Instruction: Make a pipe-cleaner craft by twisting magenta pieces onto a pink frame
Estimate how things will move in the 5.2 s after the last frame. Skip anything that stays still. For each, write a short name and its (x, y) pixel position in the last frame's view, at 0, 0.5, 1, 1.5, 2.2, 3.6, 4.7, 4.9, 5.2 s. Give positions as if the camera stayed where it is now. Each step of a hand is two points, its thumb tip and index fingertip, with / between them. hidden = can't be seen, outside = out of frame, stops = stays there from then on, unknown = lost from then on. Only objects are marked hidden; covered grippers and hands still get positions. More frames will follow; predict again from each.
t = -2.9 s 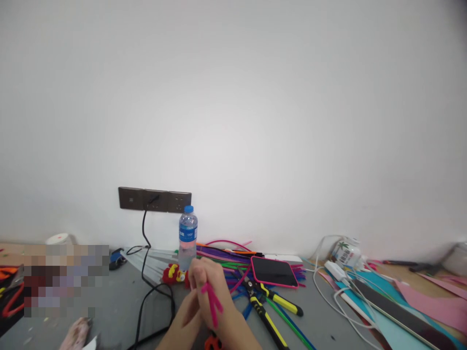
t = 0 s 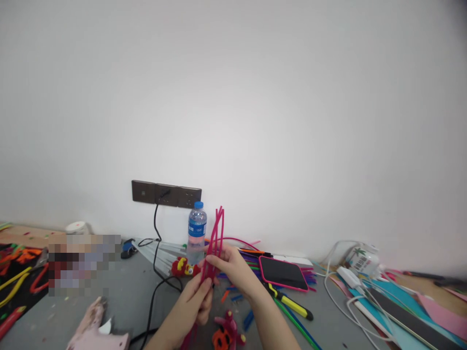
bundle of magenta pipe cleaners: (211, 264) (224, 263) (222, 278) (209, 279) (205, 278) (205, 282) (194, 275) stops
left hand: (214, 278)/(215, 289) (216, 283)/(220, 299) (219, 300)/(236, 319) (216, 283)/(219, 290) (214, 281)/(217, 286) (213, 275)/(214, 287) (206, 267)/(199, 289) stops
right hand: (206, 255)/(204, 254) (225, 236)/(219, 250) (212, 260)/(207, 260) (219, 252)/(218, 260) (248, 247)/(240, 238) (206, 274)/(213, 277) (233, 257)/(222, 253) (233, 259)/(223, 255) (236, 258)/(226, 254)

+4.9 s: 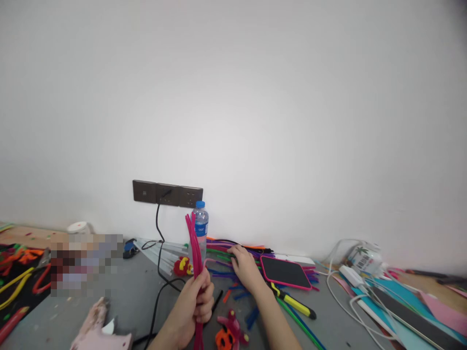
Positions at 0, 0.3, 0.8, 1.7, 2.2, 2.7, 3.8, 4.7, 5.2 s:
pair of magenta pipe cleaners: hidden hidden (229, 249) (233, 239) (275, 234) (282, 246) (234, 270) (231, 271) (230, 267)
left hand: (209, 267)/(203, 289) (209, 267)/(203, 289) (209, 267)/(203, 288) (209, 269)/(204, 290) (208, 268)/(204, 289) (208, 271)/(206, 291) (214, 276)/(217, 289) (210, 273)/(215, 285) (208, 274)/(208, 293)
right hand: (236, 259)/(226, 254) (238, 258)/(228, 253) (239, 258)/(234, 258) (240, 239)/(239, 245) (277, 224)/(276, 223) (285, 219)/(283, 221) (226, 237)/(237, 249) (219, 240)/(227, 251) (223, 236)/(222, 245)

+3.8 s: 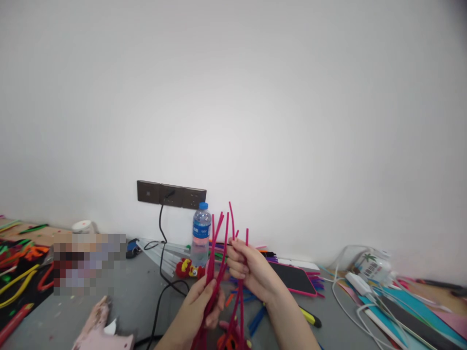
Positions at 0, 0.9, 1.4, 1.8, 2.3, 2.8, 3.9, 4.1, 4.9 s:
bundle of magenta pipe cleaners: (210, 278) (208, 278) (200, 278) (204, 279) (204, 278) (201, 283) (204, 291) (209, 295) (210, 301)
pair of magenta pipe cleaners: (239, 274) (236, 275) (235, 271) (235, 267) (233, 272) (227, 275) (240, 280) hidden hidden
left hand: (219, 279)/(221, 294) (215, 277)/(219, 289) (212, 278)/(212, 296) (218, 282)/(219, 283) (217, 282)/(218, 291) (215, 282)/(215, 283) (222, 297)/(220, 299) (225, 304)/(223, 305) (224, 311)/(226, 310)
right hand: (231, 240)/(242, 253) (224, 244)/(232, 255) (229, 239)/(227, 248) (234, 235)/(230, 235) (223, 237)/(219, 254) (218, 245)/(215, 262) (228, 245)/(226, 250) (230, 244)/(236, 246) (241, 236)/(242, 255)

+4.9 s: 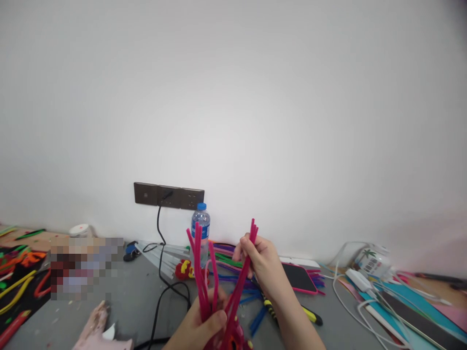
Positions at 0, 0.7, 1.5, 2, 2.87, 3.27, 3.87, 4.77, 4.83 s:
bundle of magenta pipe cleaners: (208, 301) (208, 289) (203, 280) (202, 281) (204, 281) (204, 279) (206, 279) (206, 291) (207, 293)
magenta pipe cleaner: hidden hidden (260, 261) (265, 257) (233, 268) (218, 274) (219, 268) hidden hidden
left hand: (222, 312)/(225, 311) (217, 290)/(229, 287) (216, 284)/(225, 279) (214, 284)/(223, 280) (213, 284)/(217, 288) (212, 279)/(217, 285) (214, 280)/(220, 291) (218, 290)/(219, 311) (220, 293)/(219, 316)
right hand: (238, 235)/(240, 254) (242, 234)/(246, 249) (261, 267)/(253, 266) (258, 252)/(255, 256) (233, 246)/(239, 249) (220, 250)/(233, 250) (222, 244)/(231, 246) (235, 235)/(238, 262) (243, 231)/(245, 258)

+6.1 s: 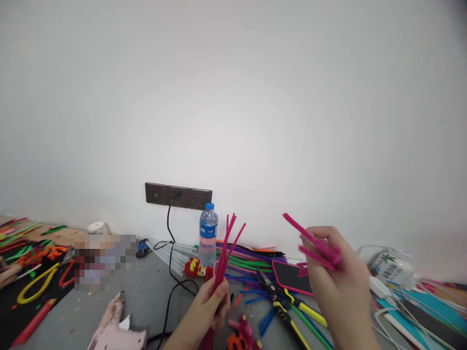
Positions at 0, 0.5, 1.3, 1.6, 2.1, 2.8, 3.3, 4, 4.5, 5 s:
bundle of magenta pipe cleaners: (218, 280) (215, 273) (235, 274) (243, 275) (254, 282) (265, 265) (266, 258) (276, 260) (305, 265) (290, 280)
small bunch of magenta pipe cleaners: (325, 257) (262, 255) (259, 252) stops
left hand: (229, 282)/(227, 295) (211, 267)/(225, 290) (233, 285)/(240, 294) (232, 285)/(236, 305) (236, 291)/(239, 320) (221, 269)/(227, 289) (205, 263)/(212, 268) (204, 262)/(213, 264) (211, 266)/(225, 273) (200, 263)/(213, 261)
right hand: (301, 241)/(302, 246) (243, 263)/(239, 248) (244, 232)/(242, 247) (258, 226)/(259, 243) (280, 220)/(282, 242) (300, 218)/(300, 236) (294, 221)/(296, 236) (323, 227)/(319, 245) (390, 245)/(352, 275) unknown

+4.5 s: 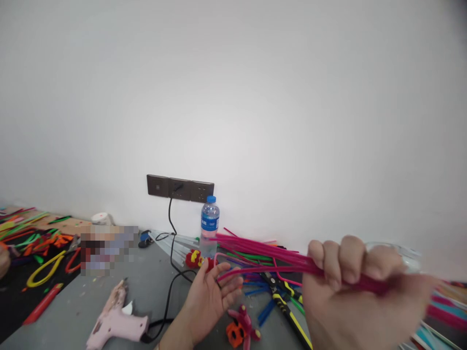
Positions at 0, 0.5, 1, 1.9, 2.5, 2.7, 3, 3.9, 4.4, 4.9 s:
bundle of magenta pipe cleaners: (314, 265) (297, 282) (273, 305) (278, 260) (244, 278) (245, 279) (241, 275) (245, 282) (236, 272) (231, 273)
left hand: (212, 258)/(226, 266) (201, 255)/(214, 255) (199, 254)/(209, 255) (222, 267)/(231, 277) (241, 296)/(252, 304) (248, 307)/(253, 308) (246, 305)/(246, 302) (248, 308)/(255, 316) (233, 279)/(241, 295) (230, 277)/(239, 293)

